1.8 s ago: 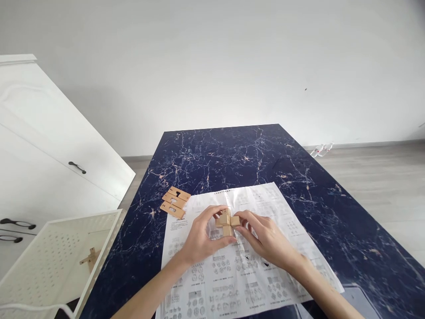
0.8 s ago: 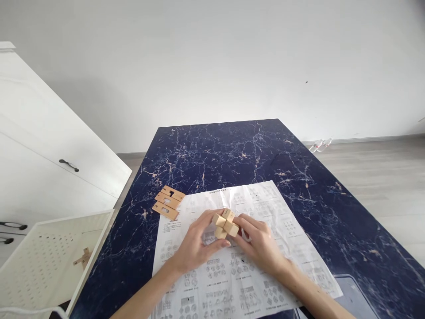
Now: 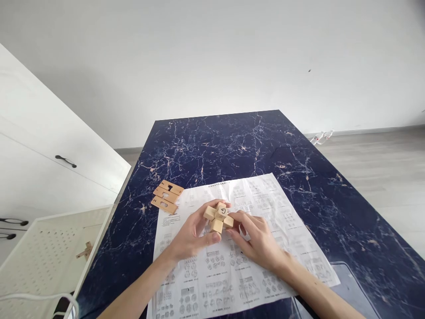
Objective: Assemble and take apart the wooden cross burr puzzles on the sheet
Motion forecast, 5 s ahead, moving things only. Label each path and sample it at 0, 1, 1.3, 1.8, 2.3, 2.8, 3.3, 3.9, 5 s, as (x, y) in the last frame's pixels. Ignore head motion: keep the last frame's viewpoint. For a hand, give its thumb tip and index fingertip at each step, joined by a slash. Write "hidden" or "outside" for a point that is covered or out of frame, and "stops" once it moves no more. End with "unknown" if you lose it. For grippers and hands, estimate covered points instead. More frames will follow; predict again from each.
light wooden cross burr puzzle (three notched blocks): (218, 217) (222, 226) (222, 226) (219, 226) (220, 221) (218, 218) (220, 219) (216, 221) (218, 224)
left hand: (222, 238)/(226, 204) (232, 242)/(229, 210) (231, 244)/(229, 211) (226, 239)/(224, 206) (224, 242)/(221, 196) (222, 232)/(228, 208) (224, 227)/(228, 210) (220, 216)/(225, 217) (222, 219)/(227, 218)
right hand: (230, 227)/(227, 223) (233, 224)/(235, 232) (232, 226)/(234, 232) (230, 229)/(228, 228) (232, 230)/(227, 224) (229, 231)/(230, 223) (228, 229)/(223, 215) (228, 227)/(223, 219) (229, 227)/(233, 233)

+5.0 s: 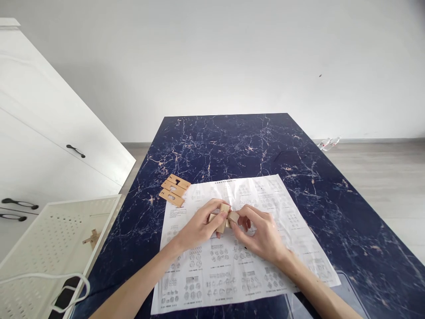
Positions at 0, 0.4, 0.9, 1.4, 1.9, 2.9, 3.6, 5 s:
light wooden cross burr puzzle (three notched blocks): (224, 217) (226, 215) (230, 220) (219, 211) (224, 216) (229, 222) (223, 225) (163, 223)
left hand: (229, 211)/(233, 212) (230, 216)/(237, 211) (232, 220)/(241, 207) (215, 202)/(229, 205) (222, 207)/(235, 208) (223, 210)/(215, 218) (233, 239)/(228, 211) (165, 262)/(146, 242)
right hand: (235, 221)/(238, 226) (233, 215)/(241, 223) (235, 209)/(245, 225) (232, 216)/(239, 226) (232, 223)/(228, 216) (236, 210)/(235, 208) (239, 210)/(238, 216) (275, 260)/(270, 264)

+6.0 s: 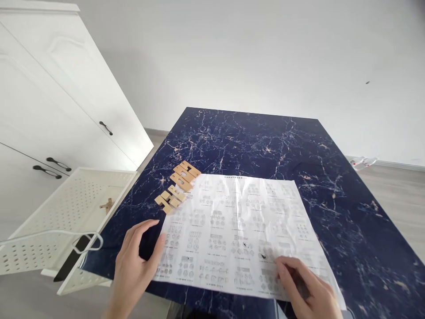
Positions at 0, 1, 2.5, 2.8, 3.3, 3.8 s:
flat wooden piece with closed slot: (181, 183) (181, 183) hidden hidden (229, 251) (225, 248)
flat wooden piece with C-shaped notch: (185, 175) (185, 175) hidden (246, 226) (249, 257) (249, 257)
flat wooden piece with T-shaped notch: (191, 168) (191, 168) (229, 187) (250, 227) (259, 245) (259, 245)
left hand: (162, 235)/(158, 222) (173, 229)/(158, 208) (242, 209)/(232, 184) (262, 259)/(261, 219) (247, 283)/(241, 231) (230, 264)/(234, 232)
right hand: (278, 267)/(274, 267) (278, 268)/(273, 266) (279, 268)/(271, 266) (279, 271)/(271, 270) (266, 273)/(263, 248) (263, 271)/(257, 252)

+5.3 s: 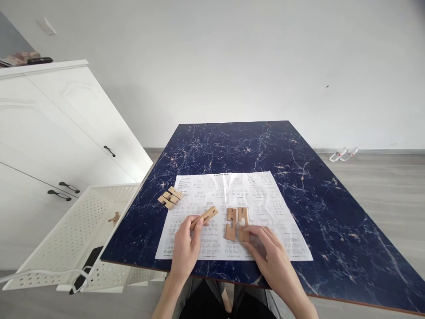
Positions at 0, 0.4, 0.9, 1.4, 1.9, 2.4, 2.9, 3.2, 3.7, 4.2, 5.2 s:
flat wooden piece with closed slot: (205, 218) (203, 217) (204, 217) (204, 218) (204, 218) (205, 217) (203, 217) (205, 217) (208, 219) (213, 219) (213, 220)
flat wooden piece with T-shaped notch: (244, 224) (239, 222) (239, 223) (241, 232) (241, 234) (241, 232) (244, 231) (244, 225) (221, 227) stops
left hand: (203, 221)/(205, 224) (201, 221)/(205, 219) (203, 222)/(206, 218) (203, 222)/(206, 219) (204, 222)/(206, 219) (204, 223)/(206, 219) (202, 223)/(206, 216) (203, 224)/(207, 216) (207, 226)/(210, 217) (211, 229)/(214, 216) (212, 230)/(215, 217)
right hand: (247, 240)/(243, 233) (247, 240)/(244, 236) (240, 241)/(238, 223) (237, 243)/(241, 234) (238, 244)/(241, 236) (238, 244)/(239, 233) (241, 244)/(241, 233) (243, 237)/(240, 228) (228, 242)/(221, 235) stops

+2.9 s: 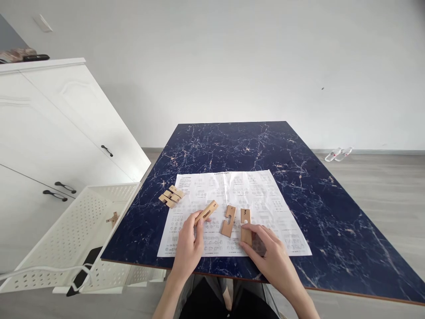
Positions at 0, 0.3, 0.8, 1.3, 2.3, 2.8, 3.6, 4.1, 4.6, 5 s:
flat wooden piece with closed slot: (205, 214) (207, 213) (210, 216) (215, 215) (215, 217) (216, 216) (216, 217) (220, 220) (221, 223) (228, 230)
flat wooden piece with T-shaped notch: (246, 227) (246, 221) (223, 223) (224, 225) stops
left hand: (204, 220)/(207, 213) (205, 221)/(209, 213) (209, 223)/(211, 214) (213, 225)/(216, 213) (214, 227)/(217, 214) (214, 228)/(217, 214) (215, 231)/(219, 215) (218, 233)/(221, 215) (219, 235)/(224, 215) (225, 243)/(234, 223)
right hand: (243, 240)/(242, 229) (244, 233)/(241, 224) (231, 238)/(223, 232) (230, 239)/(223, 232) (232, 238)/(224, 233) (233, 237)/(226, 232) (234, 238)/(226, 234) (234, 238)/(226, 234) (233, 239)/(226, 234) (234, 239)/(232, 235)

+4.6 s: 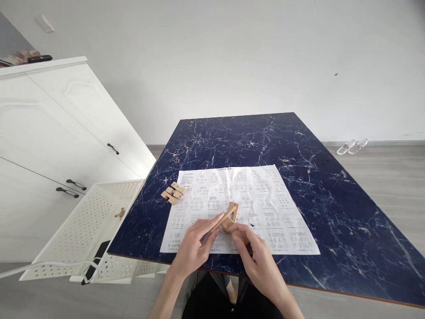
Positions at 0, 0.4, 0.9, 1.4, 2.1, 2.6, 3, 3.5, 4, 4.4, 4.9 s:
flat wooden piece with closed slot: (222, 221) (229, 227) (232, 229) (234, 231) (233, 229) (239, 240) (233, 253) (234, 252) (233, 248) (228, 238) (226, 230)
flat wooden piece with T-shaped notch: (229, 225) (227, 223) (231, 224) (232, 225) (230, 224) (231, 236) (225, 255) (232, 263) (234, 258) (230, 250) (229, 243)
left hand: (220, 233)/(225, 212) (226, 241)/(235, 221) (224, 240)/(231, 226) (225, 243)/(233, 229) (228, 244)/(232, 231) (212, 224)/(216, 220) (223, 244)/(228, 238) (225, 253)/(215, 253) (224, 248)/(211, 252) (221, 241)/(210, 246) (219, 235)/(211, 241)
right hand: (234, 237)/(227, 231) (235, 236)/(233, 232) (235, 236)/(243, 236) (233, 236)/(247, 242) (239, 232)/(242, 238) (246, 229)/(240, 235) (237, 229)/(232, 243) (235, 226)/(229, 234) (238, 223)/(233, 233) (242, 221)/(234, 228) (233, 234)/(231, 230)

